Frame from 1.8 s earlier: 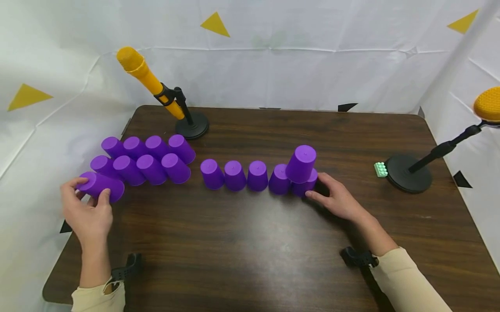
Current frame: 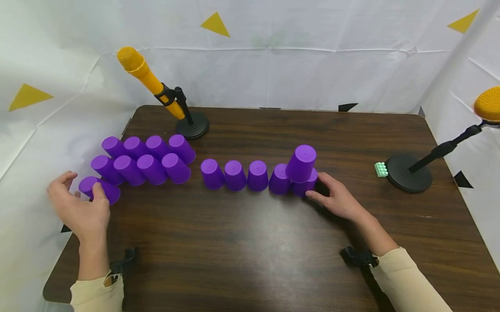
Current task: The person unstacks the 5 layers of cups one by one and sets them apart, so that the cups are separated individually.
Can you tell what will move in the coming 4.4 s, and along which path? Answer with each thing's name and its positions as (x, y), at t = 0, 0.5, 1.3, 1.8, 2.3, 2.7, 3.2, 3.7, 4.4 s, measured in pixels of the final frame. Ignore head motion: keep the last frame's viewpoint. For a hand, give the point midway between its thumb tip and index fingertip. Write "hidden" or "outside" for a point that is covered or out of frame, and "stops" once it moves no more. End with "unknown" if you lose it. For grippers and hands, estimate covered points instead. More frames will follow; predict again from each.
purple plastic cup: (301, 164) (301, 164) (302, 163) (268, 168) (144, 186) (125, 191) (124, 191) (119, 190) (119, 190)
left hand: (98, 177) (234, 168) (307, 161) (271, 167) (150, 183) (131, 186) (128, 188) (121, 181) (217, 172)

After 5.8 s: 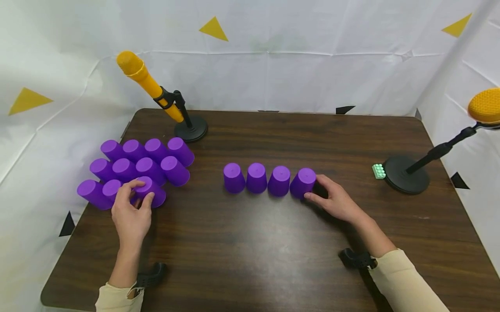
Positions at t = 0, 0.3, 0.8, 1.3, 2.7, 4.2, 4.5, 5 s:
purple plastic cup: (234, 178) (234, 178) (234, 178) (234, 178) (230, 178) (170, 191) stops
left hand: (156, 187) (151, 189) (149, 189) (155, 181) (234, 175) (171, 189) (169, 183) (242, 180)

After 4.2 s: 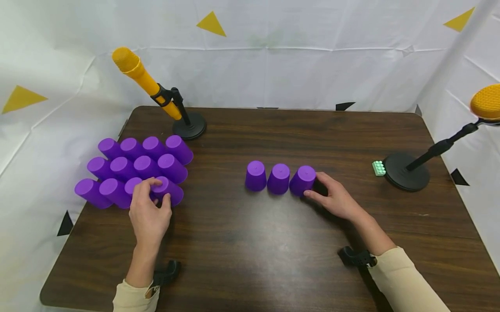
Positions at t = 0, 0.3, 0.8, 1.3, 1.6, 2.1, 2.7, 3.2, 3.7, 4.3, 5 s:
purple plastic cup: (255, 176) (255, 176) (255, 176) (257, 175) (255, 176) (209, 171) (196, 169) stops
left hand: (170, 188) (167, 182) (241, 178) (260, 172) (259, 173) (214, 167) (201, 165) (199, 165) (239, 166) (283, 176) (278, 177)

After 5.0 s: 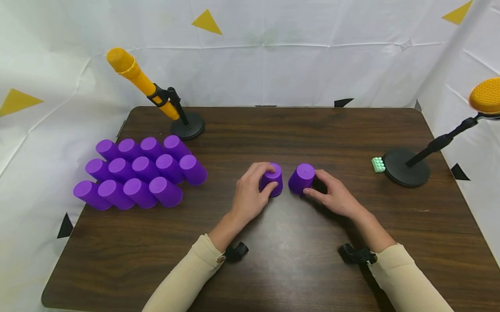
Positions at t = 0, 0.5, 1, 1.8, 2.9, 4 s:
purple plastic cup: (272, 179) (212, 188) (190, 193) stops
purple plastic cup: (302, 179) (302, 179) (302, 179) (293, 174) (207, 147) (202, 150)
left hand: (276, 176) (217, 187) (195, 192) stops

